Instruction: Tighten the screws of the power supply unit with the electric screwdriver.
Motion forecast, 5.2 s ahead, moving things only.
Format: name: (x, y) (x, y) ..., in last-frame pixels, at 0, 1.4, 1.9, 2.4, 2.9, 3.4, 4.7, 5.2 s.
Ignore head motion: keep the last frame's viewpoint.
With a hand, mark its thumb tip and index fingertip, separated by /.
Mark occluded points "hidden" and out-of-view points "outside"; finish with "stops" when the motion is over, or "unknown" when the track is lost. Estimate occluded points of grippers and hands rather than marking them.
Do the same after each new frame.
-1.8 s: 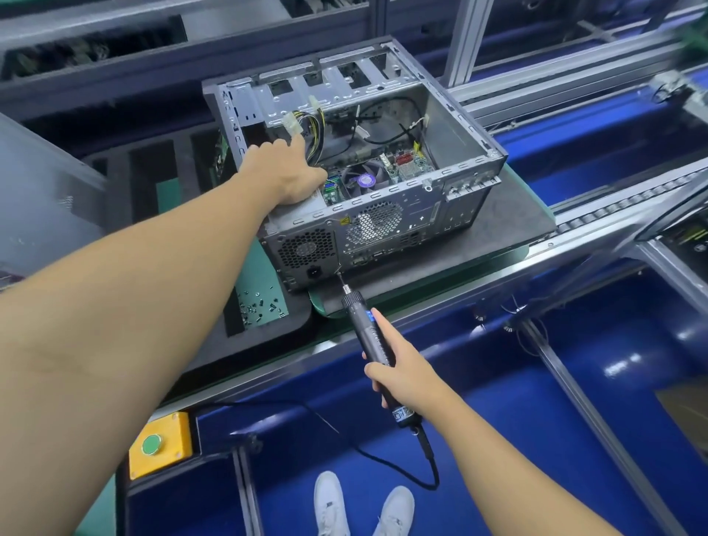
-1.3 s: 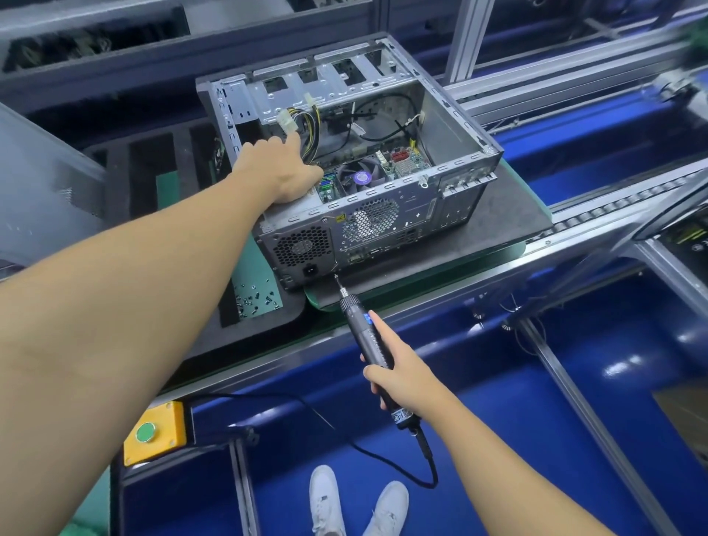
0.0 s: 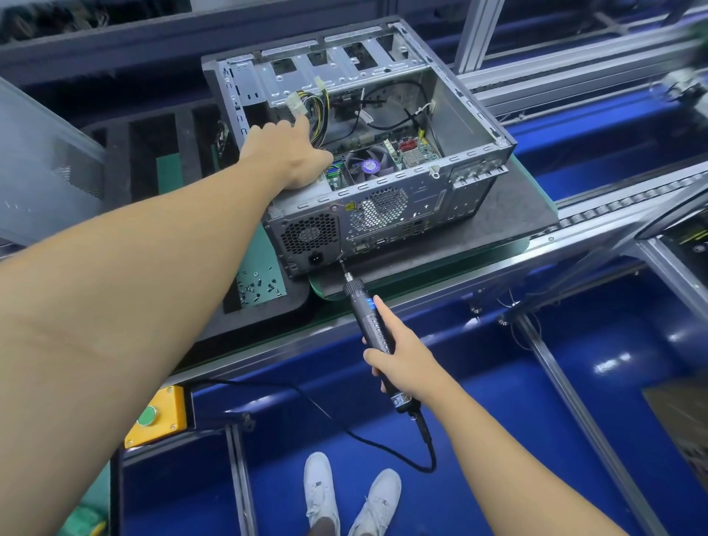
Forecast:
black electric screwdriver: (376, 334) (376, 336) (379, 336) (382, 340) (384, 339) (394, 357) (295, 320) (302, 322)
left hand: (324, 153)/(298, 131) (324, 159)/(299, 132) (323, 158)/(297, 139) (323, 159)/(294, 141) (322, 157)/(294, 139) (317, 133)/(307, 122) (238, 256)/(251, 263) (244, 231)/(237, 235)
right hand: (369, 352)/(374, 291) (365, 355)/(372, 294) (368, 353)/(371, 296) (374, 342)/(354, 308) (376, 338)/(354, 314) (391, 362)/(364, 324) (285, 339)/(277, 278) (292, 339)/(285, 274)

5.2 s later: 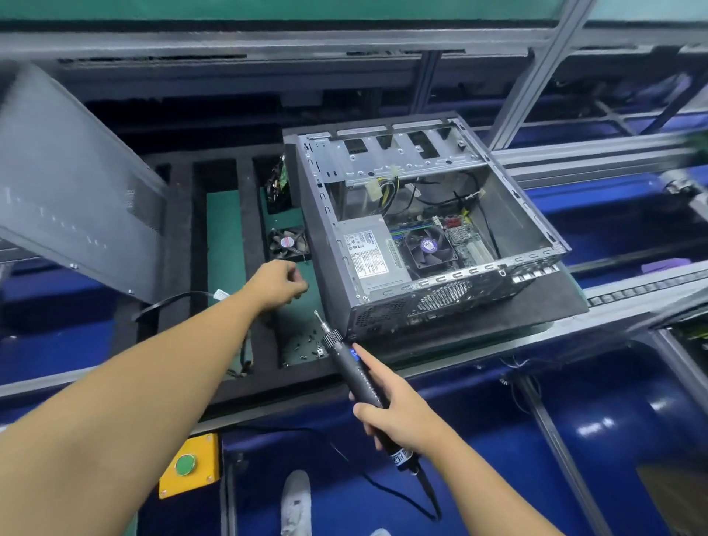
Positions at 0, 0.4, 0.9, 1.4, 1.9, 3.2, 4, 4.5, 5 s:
black electric screwdriver: (366, 392) (380, 408) (427, 440) (435, 450) (434, 450) (422, 420) (420, 415) stops
small screw: hidden hidden (339, 349) (346, 367) (349, 364) (379, 322) (378, 318) stops
left hand: (302, 286)/(296, 290) (302, 338)/(289, 327) (333, 348)/(342, 344) (348, 361)/(354, 367) (349, 356)/(356, 365) (360, 315)/(375, 250) (364, 313)/(376, 250) (365, 310)/(376, 250) (367, 318)/(375, 251)
right hand: (355, 409)/(352, 342) (371, 432)/(360, 356) (424, 468)/(399, 383) (435, 479)/(408, 393) (428, 480)/(408, 390) (410, 447)/(417, 361) (403, 433)/(417, 350) (404, 435)/(411, 353) (397, 431)/(408, 352)

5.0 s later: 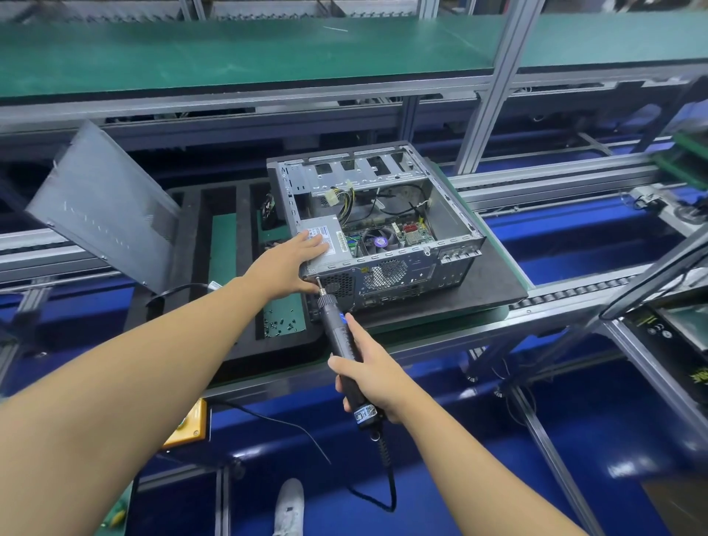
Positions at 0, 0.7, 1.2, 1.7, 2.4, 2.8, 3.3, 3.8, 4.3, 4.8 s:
black electric screwdriver: (347, 354) (349, 353) (358, 364) (322, 371) (321, 341) (322, 342) (317, 338) (327, 365) (341, 383) (342, 387)
small screw: hidden hidden hidden hidden hidden hidden hidden (282, 296) (287, 310) (285, 312)
left hand: (320, 291)/(327, 240) (316, 282)/(327, 244) (319, 278)/(331, 253) (258, 270)/(265, 269) (280, 309)/(289, 312) (280, 309)/(288, 311) (274, 278)/(279, 271) (280, 292)/(286, 288) (288, 306)/(298, 305) (282, 308)/(293, 305)
right hand: (328, 360)/(346, 310) (328, 361)/(338, 314) (347, 379)/(346, 325) (310, 384)/(306, 332) (316, 352)/(310, 306) (317, 352)/(311, 306) (305, 347)/(306, 297) (316, 383)/(314, 322) (334, 402)/(325, 336) (332, 407)/(324, 341)

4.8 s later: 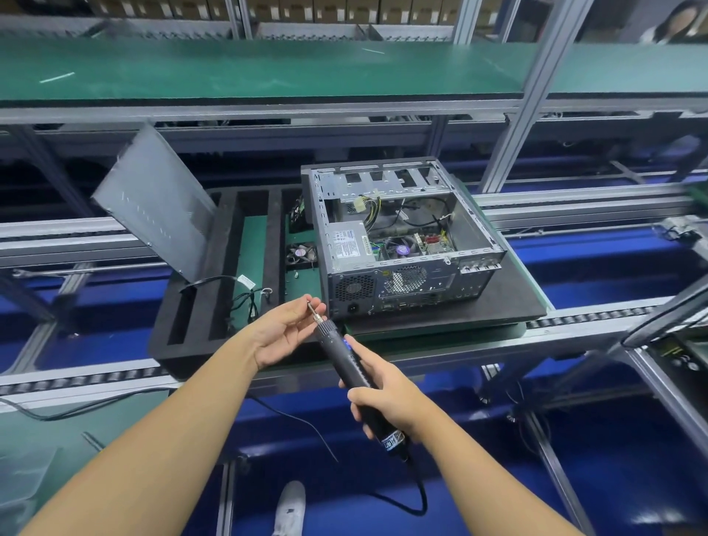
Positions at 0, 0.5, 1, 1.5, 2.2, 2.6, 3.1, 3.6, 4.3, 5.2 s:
black electric screwdriver: (357, 379) (367, 373) (377, 392) (365, 386) (357, 377) (355, 377) (353, 373) (354, 373) (358, 390) (359, 375)
small screw: (309, 305) (327, 300) (350, 319) (343, 320) (338, 314) (338, 314) (337, 312) (337, 312) hidden hidden
left hand: (306, 301)/(316, 300) (327, 299)/(338, 300) (333, 262)/(320, 262) (348, 289)/(346, 230) (341, 292)/(347, 231) (339, 292)/(347, 232) (339, 292)/(347, 232) (337, 295)/(346, 232) (344, 292)/(347, 229) (338, 312)/(325, 304)
right hand: (347, 396)/(343, 334) (355, 391)/(355, 329) (358, 404)/(372, 351) (352, 400)/(363, 350) (343, 390)/(357, 342) (342, 389)/(356, 342) (340, 385)/(355, 339) (342, 386)/(355, 339) (341, 402)/(360, 356) (349, 393)/(354, 345)

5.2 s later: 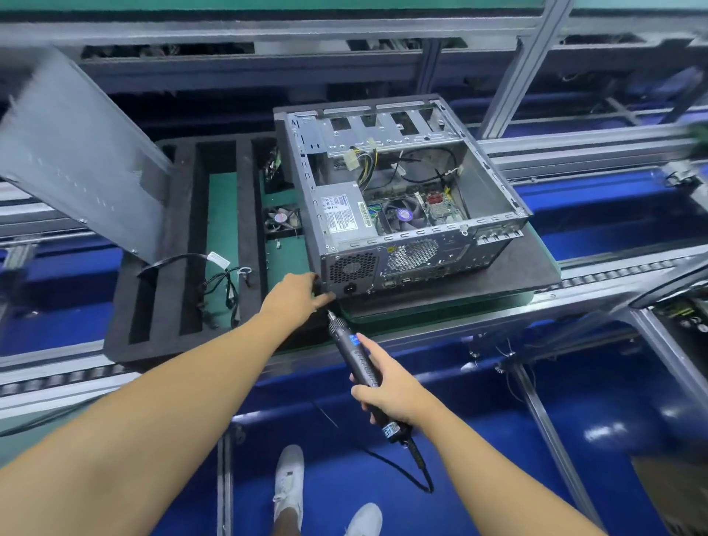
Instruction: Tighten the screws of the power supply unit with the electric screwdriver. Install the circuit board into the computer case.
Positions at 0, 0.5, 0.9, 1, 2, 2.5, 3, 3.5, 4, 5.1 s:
black electric screwdriver: (365, 374) (308, 333) (293, 303) (284, 297) outside outside outside hidden hidden hidden
left hand: (333, 293)/(316, 283) (286, 285)/(301, 311) (295, 269)/(305, 272) (286, 265)/(296, 269) outside/(8, 469) (23, 495)/(23, 512) outside (166, 226)/(181, 239) (317, 183)/(298, 189) (270, 164)/(280, 175)
right hand: (352, 390)/(354, 332) (296, 346)/(296, 292) (288, 310)/(296, 270) (279, 305)/(289, 269) outside/(1, 482) outside outside (175, 238)/(174, 246) (337, 191)/(337, 198) (275, 152)/(272, 151)

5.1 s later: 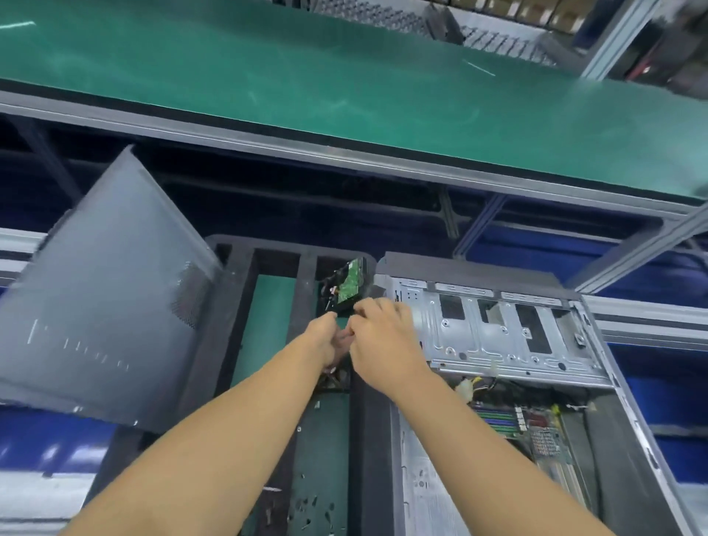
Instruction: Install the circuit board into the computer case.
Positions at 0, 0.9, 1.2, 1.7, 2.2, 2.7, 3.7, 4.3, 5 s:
hard drive with green circuit board: (343, 287) (339, 291) (345, 280) (440, 310) (565, 413) (560, 449) (551, 413) (546, 420) (540, 414)
left hand: (338, 314)/(345, 321) (338, 305)/(350, 312) (335, 298)/(348, 300) (429, 324)/(438, 327) (556, 427)/(556, 425) (566, 451)/(573, 459) (519, 382)/(529, 379) (520, 373)/(530, 366) (491, 380)/(521, 395)
right hand: (356, 337)/(349, 324) (361, 322)/(348, 317) (361, 298)/(375, 276) (464, 338)/(461, 335) (589, 456)/(587, 447) (588, 483)/(579, 474) (580, 445)/(569, 442) (581, 461)/(579, 457) (574, 447)/(585, 438)

